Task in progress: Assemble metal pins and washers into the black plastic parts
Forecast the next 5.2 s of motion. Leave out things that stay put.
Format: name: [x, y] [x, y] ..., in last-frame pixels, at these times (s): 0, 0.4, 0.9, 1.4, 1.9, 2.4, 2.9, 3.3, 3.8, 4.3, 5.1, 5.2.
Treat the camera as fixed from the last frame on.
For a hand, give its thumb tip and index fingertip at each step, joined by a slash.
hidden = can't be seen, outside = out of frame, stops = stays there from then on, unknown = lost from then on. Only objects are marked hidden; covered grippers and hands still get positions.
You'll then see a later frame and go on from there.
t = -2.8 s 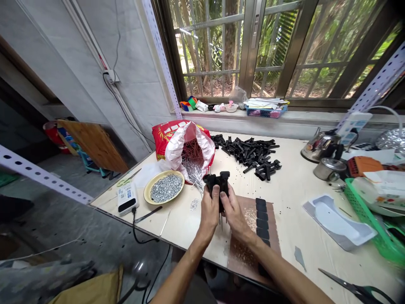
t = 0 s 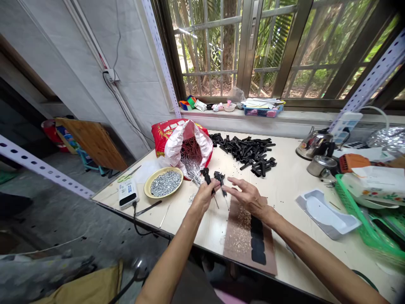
black plastic part with metal pin: hidden [232, 194] [250, 215] [226, 210] [229, 210] [241, 212] [244, 214] [240, 218] [247, 219] [243, 216] [249, 215] [249, 214]
left hand: [218, 177]/[218, 179] [216, 197]/[228, 208] [188, 205]/[191, 206] [197, 203]/[196, 206] [207, 207]/[207, 207] [215, 210]/[214, 207] [218, 211]/[217, 211] [220, 212]/[219, 212] [222, 213]/[221, 214] [225, 212]/[224, 212] [231, 208]/[230, 212] [232, 208]/[231, 211]
right hand: [235, 190]/[223, 188] [241, 216]/[231, 213] [246, 219]/[241, 210] [219, 209]/[211, 204] [219, 212]/[210, 205] [223, 212]/[223, 211] [226, 215]/[226, 213] [226, 213]/[226, 219] [229, 216]/[228, 217] [232, 213]/[230, 215] [237, 212]/[236, 215] [238, 211]/[237, 214]

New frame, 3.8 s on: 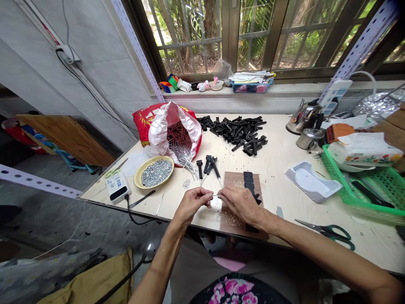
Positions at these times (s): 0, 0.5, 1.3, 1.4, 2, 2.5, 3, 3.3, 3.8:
black plastic part with metal pin: [239, 198] [235, 195] [240, 193] [241, 193] [270, 189] [271, 186] [257, 195] [261, 196] [250, 195]
left hand: [214, 195]/[213, 196] [217, 194]/[216, 194] [222, 190]/[222, 193] [223, 189]/[224, 192] [239, 200]/[239, 189] [239, 192]/[238, 187] [239, 187]/[239, 189] [240, 189]/[239, 186] [230, 183]/[234, 190]
right hand: [221, 197]/[220, 198] [224, 194]/[222, 196] [229, 192]/[228, 195] [230, 191]/[229, 194] [255, 189]/[253, 191] [257, 185]/[254, 187] [251, 193]/[247, 191] [254, 195]/[250, 195] [246, 192]/[243, 194]

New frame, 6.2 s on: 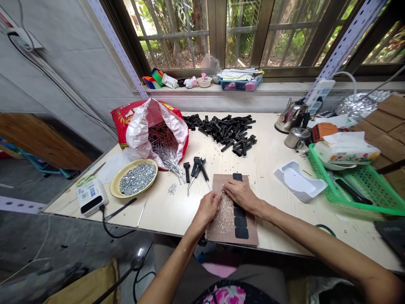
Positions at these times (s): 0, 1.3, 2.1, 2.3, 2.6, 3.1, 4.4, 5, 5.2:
black plastic part with metal pin: hidden [213, 226] [208, 235] [209, 235] [207, 235] [211, 235] [265, 183] [267, 188] [261, 196]
right hand: [226, 189]/[227, 193] [227, 189]/[227, 185] [234, 199]/[228, 198] [235, 201]/[228, 199] [234, 200]/[229, 198] [234, 197]/[233, 201] [251, 186]/[249, 189] [253, 194]/[251, 197] [252, 200]/[251, 205]

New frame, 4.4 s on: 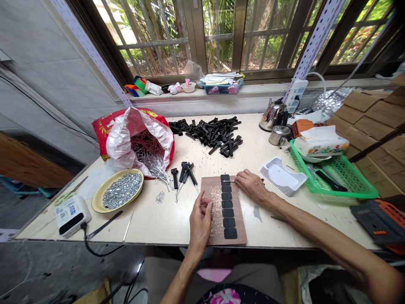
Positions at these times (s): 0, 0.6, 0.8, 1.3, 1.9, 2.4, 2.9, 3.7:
black plastic part with metal pin: [251, 183] [252, 188] [247, 196] [286, 220] hidden hidden hidden hidden
black plastic part with metal pin: [192, 176] [192, 176] [192, 176] [192, 176] [192, 176] [189, 177] [189, 189] [223, 197]
left hand: [211, 203]/[203, 192] [208, 204]/[199, 194] [208, 204]/[198, 194] [208, 206]/[199, 194] [178, 207]/[179, 202] [157, 209]/[160, 206] [155, 202]/[158, 204] [187, 194]/[188, 191]
right hand: [238, 187]/[236, 190] [239, 195]/[238, 199] [238, 202]/[238, 206] [275, 229]/[277, 235] [236, 199]/[227, 203] [190, 192]/[191, 194] [175, 192]/[165, 188] [202, 195]/[201, 195]

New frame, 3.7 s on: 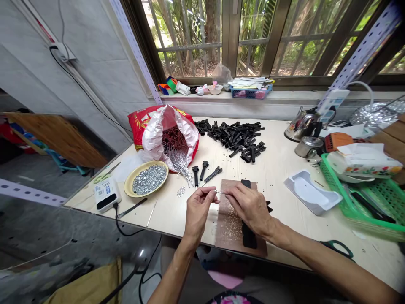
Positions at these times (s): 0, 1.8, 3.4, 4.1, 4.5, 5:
black plastic part with metal pin: [213, 175] [213, 175] hidden [227, 181] [228, 194] [224, 204]
left hand: [215, 192]/[215, 189] [233, 200]/[223, 186] [179, 199]/[179, 197] [175, 200]/[177, 200] [173, 203]/[177, 203] [194, 200]/[195, 202]

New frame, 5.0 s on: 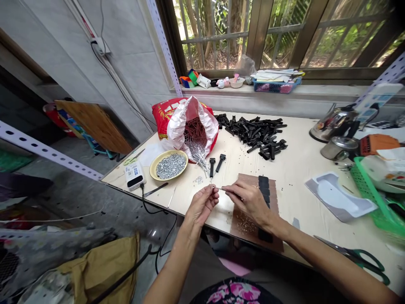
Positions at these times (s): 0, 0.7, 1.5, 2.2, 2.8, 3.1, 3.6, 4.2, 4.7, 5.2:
black plastic part with metal pin: [240, 195] [260, 201] [270, 207] [292, 206] [297, 196] [296, 198] [291, 195] [294, 203] [290, 204] [294, 209]
left hand: [214, 187]/[214, 188] [231, 189]/[230, 192] [243, 192]/[243, 194] [251, 202]/[246, 188] [247, 177]/[247, 175] [246, 176]/[247, 178] [266, 184]/[263, 187] [268, 187]/[266, 191] [268, 192]/[266, 195] [267, 193]/[264, 195]
right hand: [230, 194]/[222, 190] [242, 196]/[239, 196] [252, 197]/[252, 203] [271, 199]/[270, 202] [288, 191]/[284, 191] [287, 195]/[282, 194] [278, 191]/[269, 187] [277, 195]/[271, 194] [275, 197]/[272, 199] [275, 200]/[271, 200]

